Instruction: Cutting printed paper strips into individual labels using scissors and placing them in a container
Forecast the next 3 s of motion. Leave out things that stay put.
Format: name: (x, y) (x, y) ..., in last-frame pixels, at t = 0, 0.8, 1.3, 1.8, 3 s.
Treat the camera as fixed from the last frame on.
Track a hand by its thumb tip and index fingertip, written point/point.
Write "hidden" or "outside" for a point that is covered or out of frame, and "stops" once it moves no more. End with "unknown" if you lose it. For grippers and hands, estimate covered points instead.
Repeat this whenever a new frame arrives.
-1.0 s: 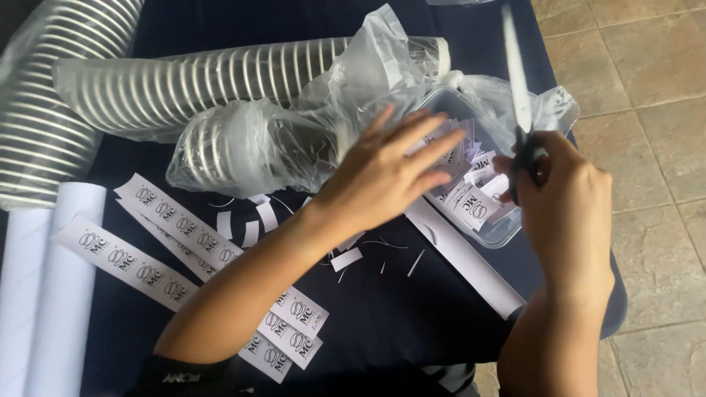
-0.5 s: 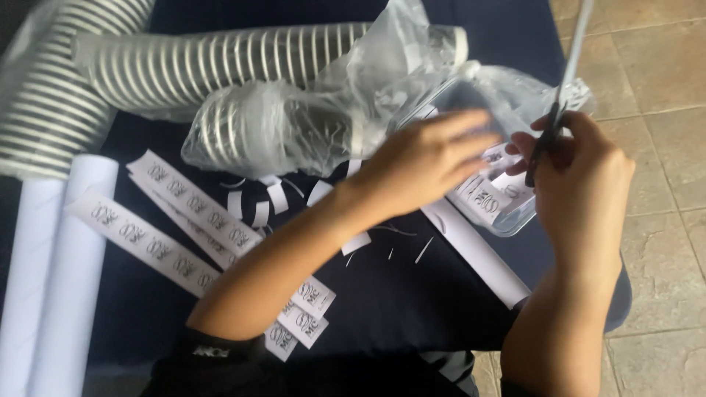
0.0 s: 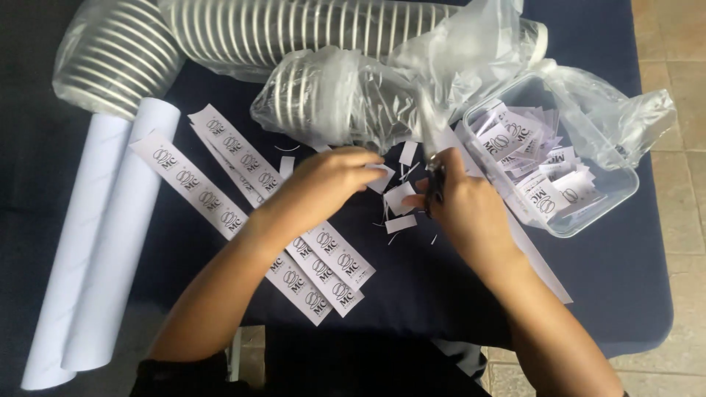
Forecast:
black-handled scissors: (432, 160) (495, 218) (468, 192) (475, 150) (497, 192)
small cut label with MC logo: (381, 179) (368, 181) (365, 185) (364, 140) hidden
small blank white paper piece: (399, 198) (403, 194) (397, 184) (418, 174) hidden
left hand: (374, 185)/(389, 174) (362, 176)/(373, 168) (355, 169)/(372, 162) (345, 142)/(364, 114) (429, 198)/(462, 177)
right hand: (414, 198)/(441, 170) (410, 185)/(436, 176) (404, 175)/(434, 173) (434, 179)/(468, 164) (460, 195)/(477, 185)

